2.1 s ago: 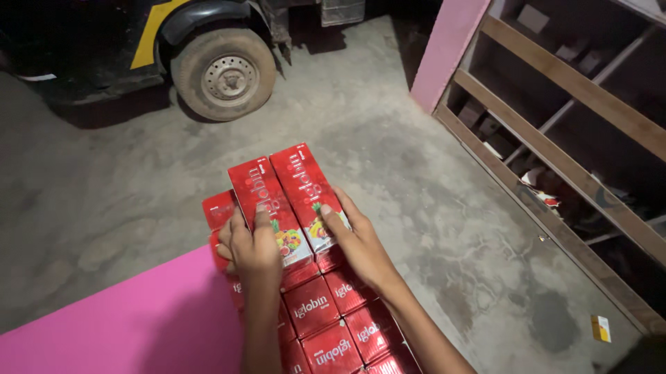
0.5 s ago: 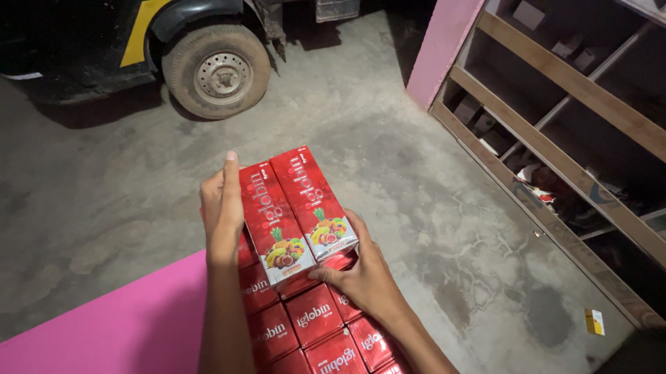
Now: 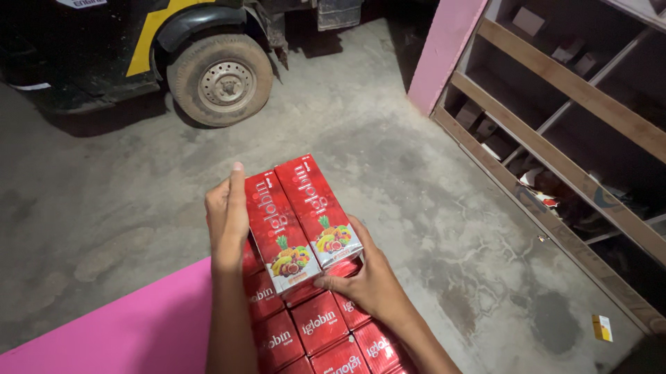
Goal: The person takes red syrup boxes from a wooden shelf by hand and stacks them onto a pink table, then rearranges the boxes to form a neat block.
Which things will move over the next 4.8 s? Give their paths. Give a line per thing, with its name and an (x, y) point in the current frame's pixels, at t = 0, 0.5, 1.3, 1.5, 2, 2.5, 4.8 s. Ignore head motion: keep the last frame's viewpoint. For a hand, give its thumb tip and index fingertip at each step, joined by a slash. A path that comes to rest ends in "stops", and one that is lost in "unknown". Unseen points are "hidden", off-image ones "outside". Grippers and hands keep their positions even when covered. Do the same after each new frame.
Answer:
red iglobin syrup box: (279, 231) (276, 227) (284, 224) (266, 244) stops
left hand: (234, 167)/(233, 204) (225, 146)/(244, 153) (258, 156)/(271, 167) (245, 149)/(257, 160) (427, 62)/(408, 39) outside unknown
right hand: (315, 283)/(340, 216) (330, 252)/(355, 187) (333, 238)/(335, 206) (340, 234)/(349, 200) outside/(658, 61) unknown

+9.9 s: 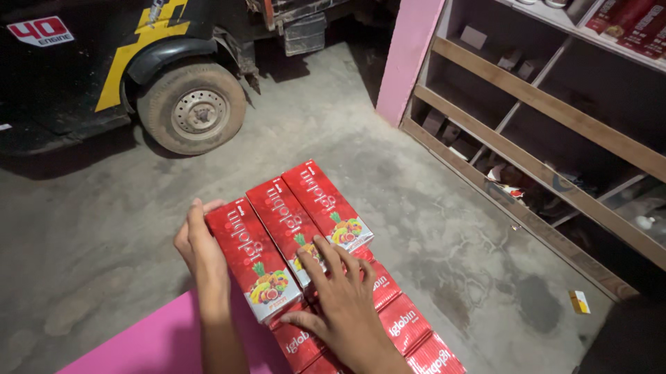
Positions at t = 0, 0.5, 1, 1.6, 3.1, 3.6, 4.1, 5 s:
red iglobin syrup box: (288, 228) (274, 275) stops
red iglobin syrup box: (253, 259) (250, 286) stops
left hand: (193, 203)/(219, 204) (185, 188)/(196, 173) (273, 211)/(255, 151) outside/(634, 71) outside unknown
right hand: (279, 324)/(302, 254) (308, 258)/(326, 216) (518, 175)/(437, 115) outside outside outside outside outside

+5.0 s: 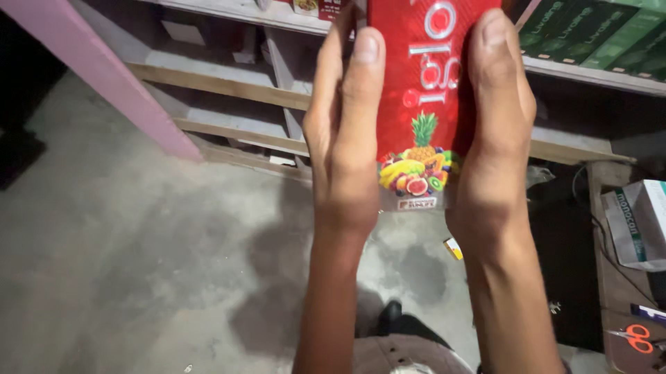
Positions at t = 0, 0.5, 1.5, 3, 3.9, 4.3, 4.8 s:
red iglobin syrup box: (425, 73) outside hidden outside outside outside outside
left hand: (360, 47)/(366, 9) outside unknown
right hand: (504, 37)/(443, 10) outside unknown

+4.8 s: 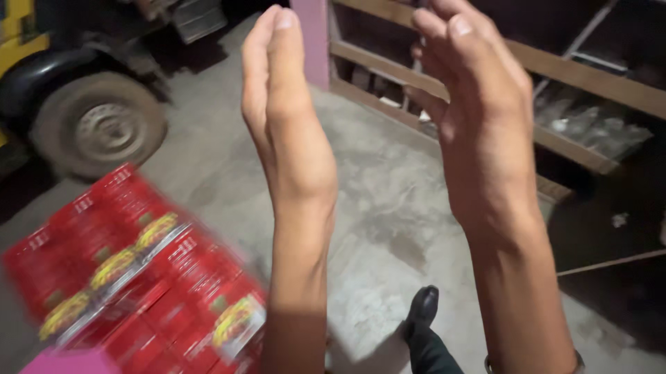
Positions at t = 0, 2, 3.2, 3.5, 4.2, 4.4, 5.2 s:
right hand: (463, 22)/outside outside outside outside outside unknown

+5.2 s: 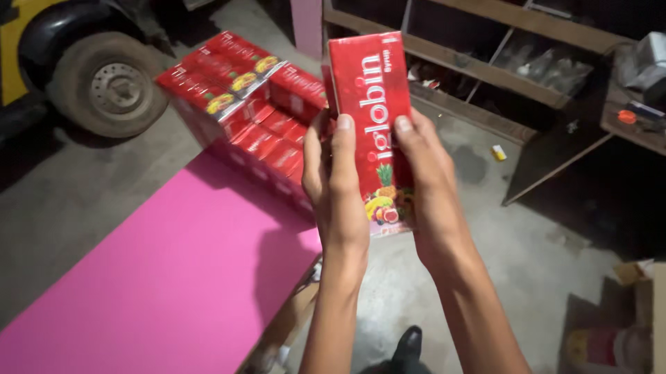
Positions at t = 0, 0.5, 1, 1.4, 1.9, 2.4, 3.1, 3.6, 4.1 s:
red iglobin syrup box: (300, 88) (300, 88) (300, 88) (300, 88) (300, 88) (300, 88) (300, 88) (283, 89) (293, 96)
red iglobin syrup box: (375, 130) (291, 148) (285, 119) (285, 135) (279, 135) (282, 132) (277, 128) (268, 121) (271, 125)
left hand: (342, 121)/(340, 100) (267, 142)/(261, 135) (266, 122)/(259, 125) (270, 136)/(272, 131) (262, 139)/(257, 138) (271, 132)/(257, 130) (276, 135)/(262, 140) (266, 134)/(245, 140) (256, 115)/(236, 122)
right hand: (411, 120)/(392, 99) (303, 132)/(293, 124) (294, 119)/(287, 107) (297, 136)/(289, 120) (302, 145)/(299, 123) (305, 147)/(304, 121) (316, 153)/(294, 111) (314, 141)/(295, 96) (312, 147)/(302, 96)

